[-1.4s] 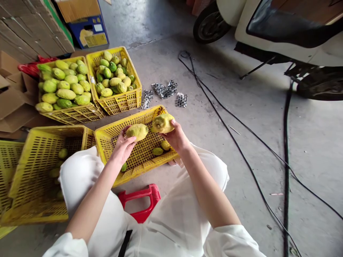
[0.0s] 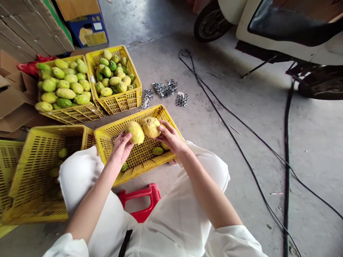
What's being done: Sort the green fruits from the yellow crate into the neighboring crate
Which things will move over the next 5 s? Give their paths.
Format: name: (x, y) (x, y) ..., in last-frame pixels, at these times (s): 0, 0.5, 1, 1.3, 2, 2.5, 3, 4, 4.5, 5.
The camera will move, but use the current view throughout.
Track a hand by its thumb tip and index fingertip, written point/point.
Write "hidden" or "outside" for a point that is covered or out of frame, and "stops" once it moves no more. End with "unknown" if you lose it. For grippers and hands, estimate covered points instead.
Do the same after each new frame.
yellow lemon: (135, 133) (134, 134) (133, 134) (127, 137) (109, 139) (95, 141) (40, 201) hidden hidden hidden
wrinkled yellow lemon: (151, 127) (151, 130) (151, 131) (149, 136) hidden hidden hidden hidden hidden hidden
pale yellow lemon: hidden hidden hidden hidden hidden (155, 130) (155, 130) (155, 130) (155, 130) (156, 141)
left hand: (132, 132)/(129, 126) (133, 131)/(129, 131) (126, 128)/(129, 130) (122, 129)/(123, 132) (103, 133)/(103, 136) (85, 135)/(86, 136) (24, 203)/(31, 203) (129, 151)/(128, 146) (137, 148)/(134, 139) (137, 148)/(134, 142)
right hand: (156, 127)/(155, 123) (152, 131)/(152, 126) (154, 126)/(150, 126) (151, 130)/(146, 135) (134, 113)/(132, 115) (143, 172)/(145, 170) (140, 185)/(142, 179) unknown

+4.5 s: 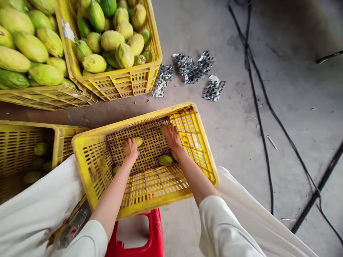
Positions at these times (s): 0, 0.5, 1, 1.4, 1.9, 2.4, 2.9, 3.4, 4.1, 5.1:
yellow-green lemon: (137, 142) (136, 146) (131, 149) (77, 186) (84, 208) (108, 201) (109, 189) (108, 183) (116, 178) (121, 185)
pale yellow lemon: (165, 131) (163, 144) (148, 155) (160, 211) (202, 238) (180, 217) (187, 200) (187, 187) (181, 196) (187, 210)
left hand: (138, 153)/(134, 138) (137, 151)/(134, 143) (134, 153)/(128, 148) (63, 212)/(74, 175) (80, 236)/(77, 201) (95, 230)/(100, 194) (94, 215)/(96, 184) (96, 198)/(95, 177) (103, 191)/(102, 173) (113, 198)/(107, 183)
right hand: (168, 133)/(164, 125) (166, 149)/(162, 141) (148, 161)/(149, 151) (153, 249)/(157, 183) outside/(200, 193) (189, 245)/(179, 192) (193, 227)/(189, 179) (198, 202)/(188, 171) (199, 217)/(186, 177) (210, 229)/(186, 185)

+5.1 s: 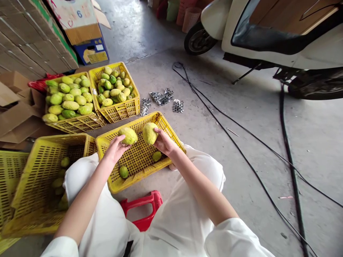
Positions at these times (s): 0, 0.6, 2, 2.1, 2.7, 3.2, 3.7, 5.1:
yellow-green lemon: (128, 136) (127, 135) (121, 134) (121, 134) (123, 135) (120, 132) (121, 133) (120, 135)
left hand: (126, 135)/(123, 136) (124, 134)/(123, 132) (120, 131)/(119, 132) (121, 131)/(119, 133) (122, 133)/(121, 134) (118, 131)/(117, 133) (119, 130)/(119, 134) (119, 134)/(117, 137)

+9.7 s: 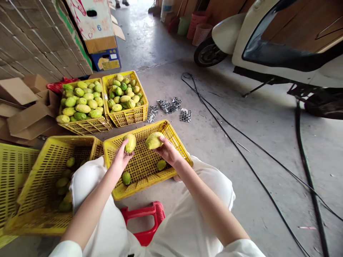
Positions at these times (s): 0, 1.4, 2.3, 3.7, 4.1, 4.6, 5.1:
yellow-green lemon: (130, 143) (129, 141) (124, 140) stops
left hand: (130, 137)/(128, 142) (129, 140)/(127, 141) (121, 140)/(121, 141) (123, 140)/(122, 138) (122, 139)/(121, 138) (118, 138)/(119, 139) (120, 136)/(120, 140)
right hand: (159, 136)/(157, 136) (155, 139)/(157, 140) (157, 133)/(157, 136) (152, 138)/(154, 136) (150, 144)/(151, 137) (150, 143)/(154, 138) (155, 141)/(159, 138)

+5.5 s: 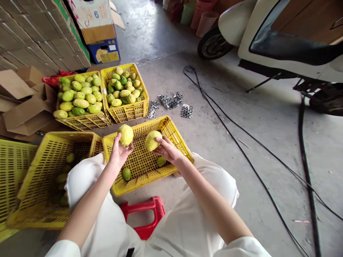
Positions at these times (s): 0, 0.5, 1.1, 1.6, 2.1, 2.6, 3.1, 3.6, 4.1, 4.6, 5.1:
yellow-green lemon: (125, 135) (127, 135) (128, 135) (127, 134) (129, 135) (131, 137) (130, 135) (125, 132) (127, 133) (135, 136) (135, 138)
pale yellow lemon: (153, 141) (151, 140) (154, 139) (154, 138) (155, 138) (156, 138) (158, 137) (157, 135) (156, 135) (154, 136) (152, 139)
left hand: (121, 132)/(124, 135) (122, 133)/(123, 135) (126, 134)/(124, 135) (123, 133)/(122, 135) (124, 133)/(126, 133) (126, 136)/(127, 132) (128, 138)/(124, 132) (121, 134)/(119, 130) (122, 134)/(122, 130) (128, 136)/(129, 133) (129, 134)/(129, 136)
right hand: (154, 138)/(156, 136) (152, 139)/(155, 138) (154, 142)/(155, 136) (155, 141)/(155, 135) (156, 139)/(158, 135) (157, 138)/(159, 135) (159, 138)/(159, 128) (162, 135)/(160, 133) (159, 137)/(160, 133) (159, 136)/(158, 133) (157, 139)/(157, 135)

